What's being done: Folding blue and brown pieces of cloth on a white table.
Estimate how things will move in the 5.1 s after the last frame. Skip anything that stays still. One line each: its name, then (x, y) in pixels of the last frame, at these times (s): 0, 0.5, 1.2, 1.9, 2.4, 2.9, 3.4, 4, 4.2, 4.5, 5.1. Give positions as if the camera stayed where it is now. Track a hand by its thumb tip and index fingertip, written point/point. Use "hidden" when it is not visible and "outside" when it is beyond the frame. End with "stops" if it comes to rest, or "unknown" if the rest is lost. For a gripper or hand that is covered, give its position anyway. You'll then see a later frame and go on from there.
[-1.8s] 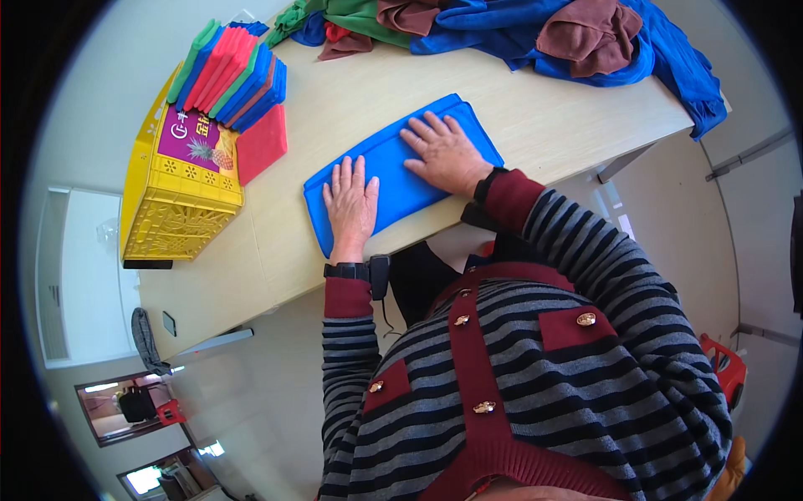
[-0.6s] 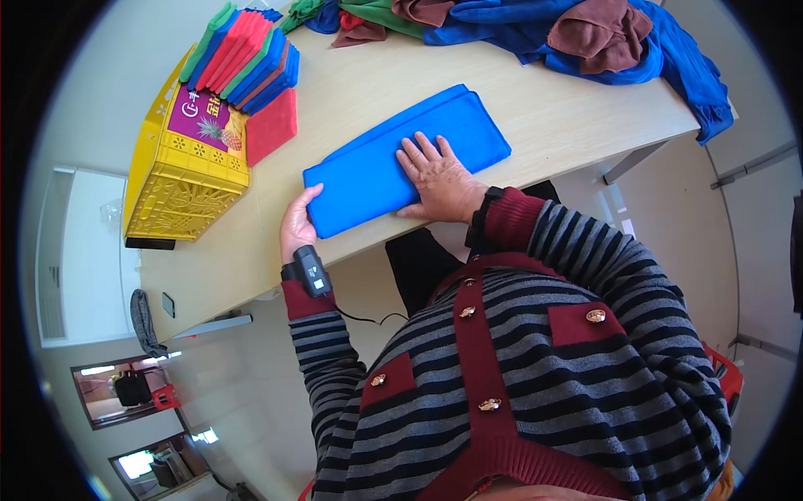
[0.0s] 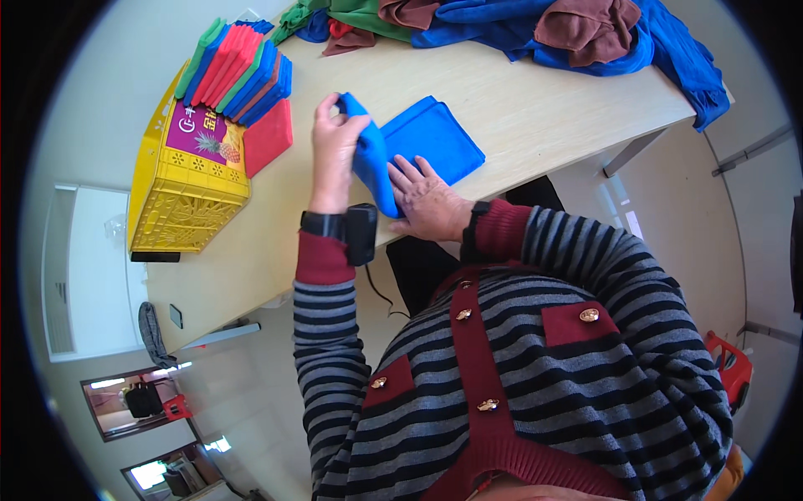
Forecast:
blue folded cloth: (401, 155) (420, 148) (421, 148) (413, 151) stops
left hand: (363, 113)/(343, 95) (442, 119)/(417, 86) (406, 161)/(393, 137) (415, 170)/(389, 139) (404, 176)/(374, 150) (411, 184)/(386, 157) (405, 188)/(382, 161) (394, 156)/(378, 135) (394, 156)/(376, 134) (405, 179)/(385, 154) (420, 207)/(392, 171)
right hand: (392, 229)/(388, 178) (414, 242)/(404, 221) (425, 239)/(408, 205) (396, 147)/(397, 119) (423, 131)/(423, 102) (391, 165)/(390, 136) (419, 145)/(419, 115) (395, 146)/(396, 121) (402, 136)/(405, 112) (399, 142)/(402, 110) (415, 159)/(408, 129)

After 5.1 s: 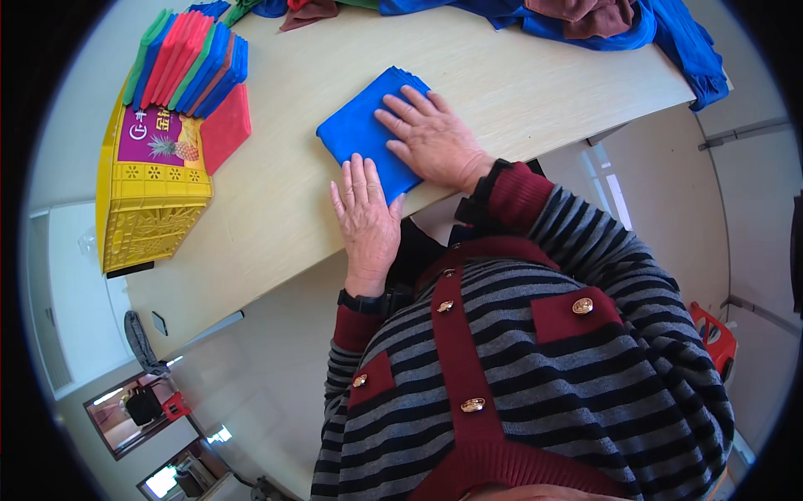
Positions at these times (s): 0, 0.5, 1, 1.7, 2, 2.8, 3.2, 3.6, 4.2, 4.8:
left hand: (399, 196)/(366, 158) (393, 182)/(357, 151) (393, 180)/(362, 151) (375, 139)/(348, 118) (372, 138)/(346, 115) (378, 166)/(353, 159) (404, 131)/(377, 106) (406, 129)/(376, 104) (404, 147)/(369, 119) (401, 164)/(367, 135)
right hand: (391, 144)/(382, 109) (387, 132)/(381, 94) (384, 140)/(376, 110) (370, 139)/(361, 109) (393, 114)/(387, 84) (385, 129)/(382, 95) (398, 141)/(390, 101) (397, 140)/(391, 101) (386, 147)/(381, 107) (385, 148)/(379, 112)

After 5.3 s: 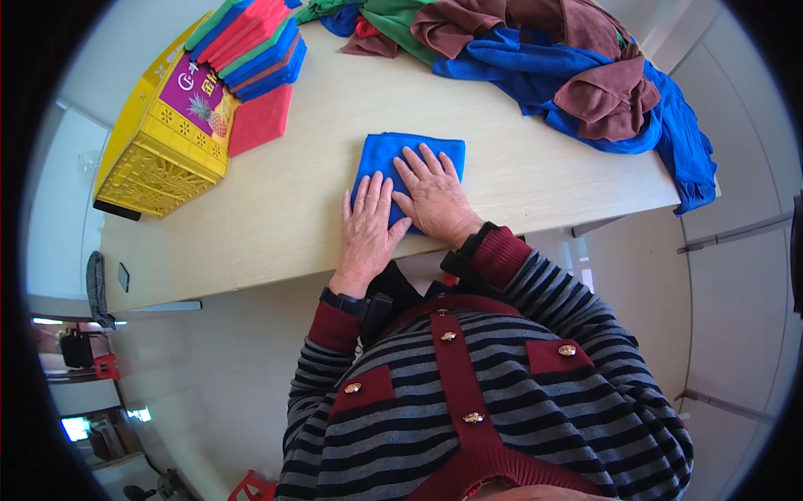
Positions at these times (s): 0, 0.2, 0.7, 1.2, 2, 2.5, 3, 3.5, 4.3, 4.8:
left hand: (408, 220)/(387, 181) (407, 229)/(388, 187) (411, 228)/(389, 187) (413, 227)/(391, 187) (408, 230)/(389, 189) (391, 232)/(392, 214) (347, 205)/(350, 188) (374, 196)/(362, 168) unknown
right hand: (396, 194)/(400, 160) (398, 198)/(399, 163) (402, 197)/(404, 162) (403, 194)/(405, 160) (397, 197)/(401, 163) (397, 198)/(403, 163) (386, 239)/(395, 209) (375, 201)/(377, 171) (387, 191)/(392, 158) unknown

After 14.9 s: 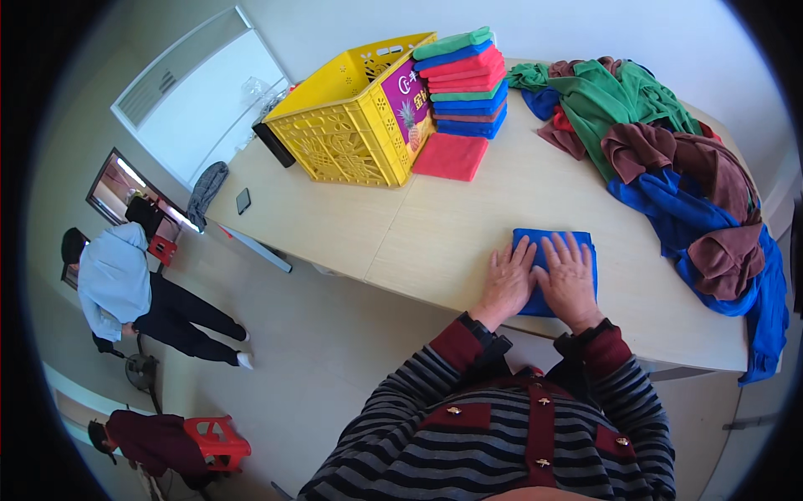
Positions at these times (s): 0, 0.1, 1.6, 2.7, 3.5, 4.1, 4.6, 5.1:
left hand: (536, 273)/(532, 244) (536, 274)/(532, 244) (533, 276)/(528, 247) (532, 276)/(527, 248) (529, 277)/(528, 255) (297, 339)/(280, 144) (268, 325)/(235, 89) (376, 405)/(236, 80)

